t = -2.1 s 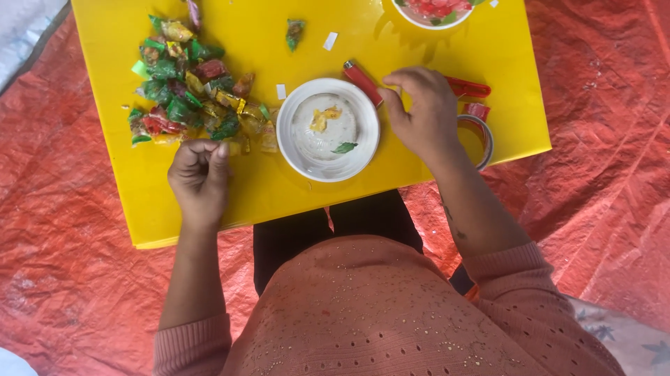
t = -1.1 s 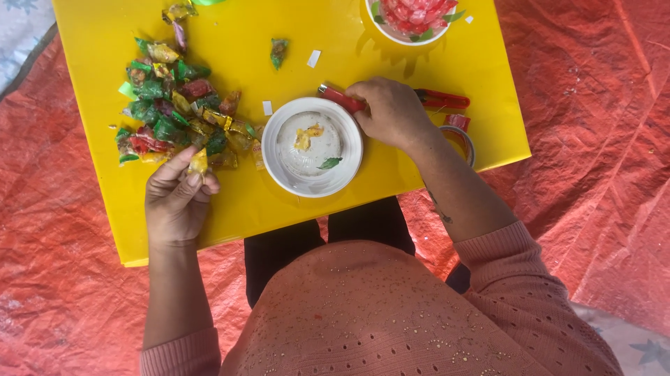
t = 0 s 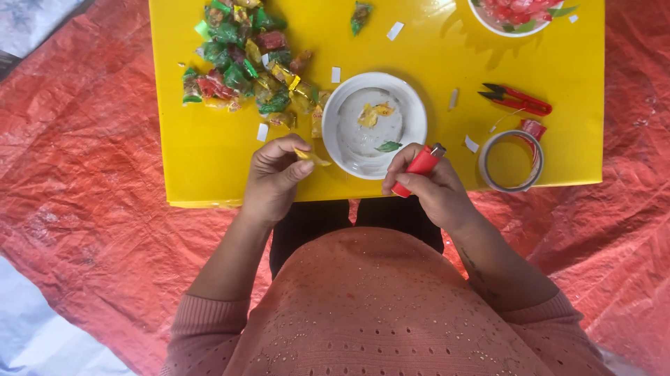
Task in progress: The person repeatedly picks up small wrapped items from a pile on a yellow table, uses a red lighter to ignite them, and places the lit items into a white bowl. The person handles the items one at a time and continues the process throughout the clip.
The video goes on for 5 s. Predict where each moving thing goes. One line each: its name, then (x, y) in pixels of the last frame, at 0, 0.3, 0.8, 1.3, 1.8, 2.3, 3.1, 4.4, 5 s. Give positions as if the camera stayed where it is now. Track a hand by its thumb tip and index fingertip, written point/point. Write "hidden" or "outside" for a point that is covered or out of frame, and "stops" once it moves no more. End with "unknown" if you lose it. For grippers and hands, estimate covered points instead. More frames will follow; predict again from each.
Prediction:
red lighter: (418, 170) (402, 169) (396, 169) (413, 177) (402, 172) (392, 186) (413, 163) (417, 160) (432, 164)
yellow wrapped candy: (310, 157) (338, 168) (354, 185) (336, 176) (324, 174) (332, 168) (313, 125) (298, 137) (298, 137)
green wrapped candy: (388, 146) (388, 146) (388, 146) (388, 146) (388, 146) (388, 146) (388, 146) (383, 156) (381, 172)
left hand: (309, 160)/(302, 149) (317, 158)/(323, 158) (355, 198)/(354, 172) (335, 184)/(336, 163) (320, 177)/(319, 161) (333, 173)/(334, 154) (306, 131)/(308, 120) (365, 188)/(359, 177) (371, 189)/(367, 165)
right hand: (399, 179)/(393, 174) (367, 177)/(367, 163) (363, 177)/(360, 179) (402, 175)/(392, 166) (397, 180)/(380, 172) (394, 170)/(373, 192) (393, 156)/(393, 137) (391, 159)/(391, 154) (387, 169)/(387, 162)

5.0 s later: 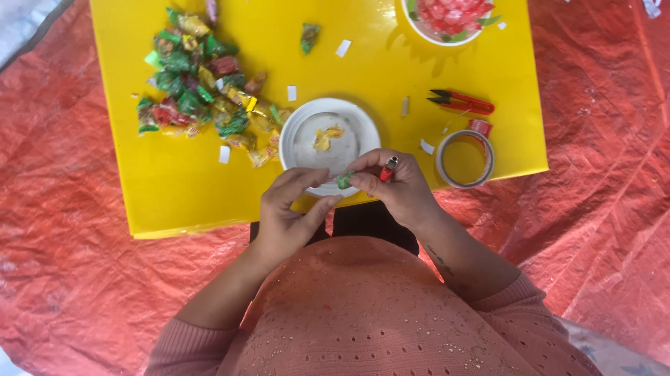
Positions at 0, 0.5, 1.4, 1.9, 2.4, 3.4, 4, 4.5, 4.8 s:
red lighter: (388, 169) (377, 198) (369, 214) (350, 175) (348, 200) (358, 193) (361, 164) (347, 202) (343, 201)
green wrapped candy: (344, 182) (333, 190) (333, 200) (303, 190) (317, 191) stops
left hand: (336, 199)/(329, 176) (333, 198)/(329, 182) (330, 202)/(328, 194) (308, 197)/(300, 181) (311, 198)/(310, 184) stops
right hand: (348, 178)/(348, 171) (337, 194)/(338, 179) (332, 211)/(331, 194) (351, 191)/(335, 176) (345, 181)/(333, 210) (353, 201)/(343, 181) (360, 178)/(353, 156) (342, 185)/(334, 214) (336, 185)/(331, 212)

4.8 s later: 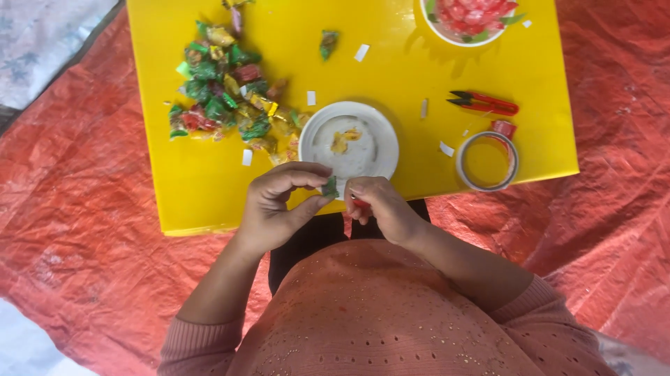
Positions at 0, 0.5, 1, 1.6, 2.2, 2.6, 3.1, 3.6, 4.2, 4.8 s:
red lighter: (359, 202) (355, 201) (357, 200) (385, 206) (378, 202) (397, 161) (375, 150) (361, 147) stops
green wrapped candy: (330, 187) (333, 190) (336, 190) (333, 187) (352, 186) (357, 157) (341, 159) (338, 153) (345, 148) (347, 148)
left hand: (328, 199)/(326, 183) (329, 202)/(329, 187) (336, 203)/(335, 187) (336, 197)/(328, 183) (351, 188)/(347, 188) (330, 156)/(345, 152) (326, 146)/(345, 137) (326, 145)/(345, 136) (335, 146)/(351, 131) (340, 142)/(349, 130)
right hand: (351, 185)/(346, 213) (356, 182)/(346, 214) (355, 181)/(344, 212) (352, 205)/(358, 184) (354, 186)/(350, 179) (370, 158)/(367, 154) (357, 156)/(351, 151) (359, 152)/(348, 145) (364, 144)/(353, 134) (364, 146)/(355, 138)

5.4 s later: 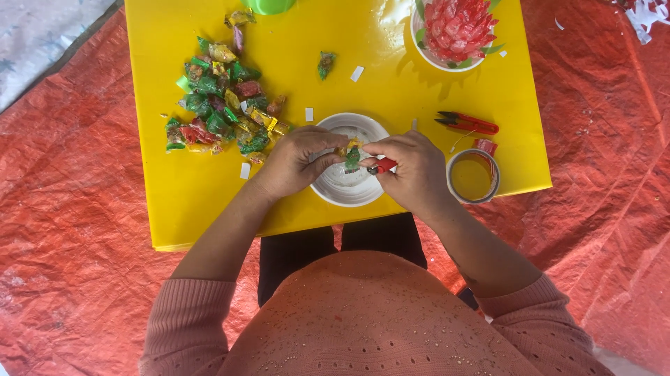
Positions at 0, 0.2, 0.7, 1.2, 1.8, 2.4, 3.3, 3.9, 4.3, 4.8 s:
red lighter: (382, 166) (375, 172) (380, 174) (381, 166) (375, 157) (406, 180) (415, 201) (409, 204) (409, 205) (406, 210)
green wrapped candy: (353, 159) (353, 159) (358, 163) (354, 163) (349, 157) (368, 168) (368, 184) (362, 188) stops
left hand: (344, 155)/(353, 141) (344, 156)/(352, 141) (342, 158)/(351, 141) (343, 160)/(351, 141) (341, 160)/(351, 140) (354, 176)/(358, 158) (354, 192)/(354, 183) (351, 191)/(354, 190) (349, 194)/(349, 180) (353, 195)/(356, 190)
right hand: (371, 162)/(367, 149) (360, 171)/(361, 152) (358, 173)/(361, 154) (363, 165)/(362, 156) (365, 160)/(359, 156) (375, 172)/(381, 170) (380, 193)/(383, 177) (373, 194)/(376, 182) (373, 193)/(377, 181) (369, 199)/(374, 188)

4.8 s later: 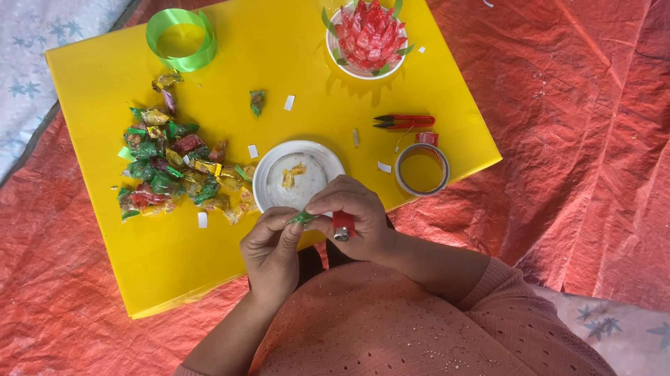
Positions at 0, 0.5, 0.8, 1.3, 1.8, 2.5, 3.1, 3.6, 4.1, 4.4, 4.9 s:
red lighter: (342, 226) (343, 227) (344, 227) (344, 227) (363, 203) (359, 208) (366, 202) (367, 200) (363, 193) (371, 167) (337, 219)
yellow wrapped candy: (237, 212) (237, 212) (237, 212) (237, 212) (237, 212) hidden hidden hidden (219, 206) (232, 204) (281, 218)
green wrapped candy: (303, 217) (303, 219) (305, 218) (312, 221) (336, 196) (330, 201) (335, 197) (336, 194) (333, 188) (352, 163) (350, 161)
orange-yellow wrapped candy: (246, 197) (246, 197) (246, 197) (246, 197) (246, 197) (246, 197) (248, 207) (242, 214) (237, 221) stops
left hand: (299, 222)/(301, 216) (299, 222)/(301, 218) (301, 223)/(303, 219) (296, 250)/(292, 232) (176, 234)/(174, 227) (242, 218)/(236, 209) (250, 216)/(244, 204) (237, 207)/(233, 202) (211, 210)/(218, 204) (222, 211)/(229, 203) (279, 224)/(279, 213)
right hand: (305, 224)/(307, 213) (305, 223)/(308, 214) (306, 223)/(309, 214) (310, 227)/(313, 213) (333, 201)/(337, 190) (326, 208)/(331, 194) (333, 204)/(337, 186) (336, 202)/(338, 185) (331, 193)/(334, 177) (350, 169)/(350, 153) (306, 222)/(303, 199)

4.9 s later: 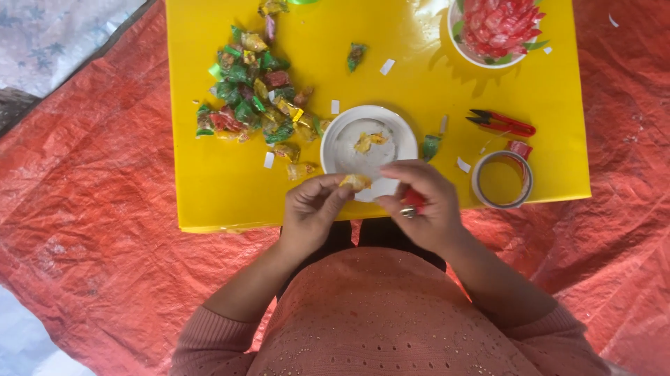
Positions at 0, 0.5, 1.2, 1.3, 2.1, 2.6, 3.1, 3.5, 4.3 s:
red lighter: (412, 203) (402, 231) (403, 245) (408, 246) (418, 233) (418, 240) (442, 279) (478, 336) (488, 337)
yellow wrapped candy: (355, 183) (357, 231) (355, 215) (360, 216) (374, 226) (377, 232) (386, 264) (420, 309) (441, 325)
left hand: (350, 188)/(352, 177) (357, 222)/(361, 219) (357, 222)/(352, 208) (362, 225)/(355, 214) (368, 230)/(367, 227) (368, 237)/(370, 239) (388, 269)/(382, 256) (419, 306)/(418, 296) (443, 329)/(451, 327)
right hand: (378, 195)/(383, 171) (361, 232)/(354, 220) (372, 220)/(371, 210) (378, 217)/(375, 210) (385, 222)/(380, 215) (386, 227)/(377, 219) (398, 269)/(400, 257) (432, 325)/(437, 303) (450, 324)/(449, 297)

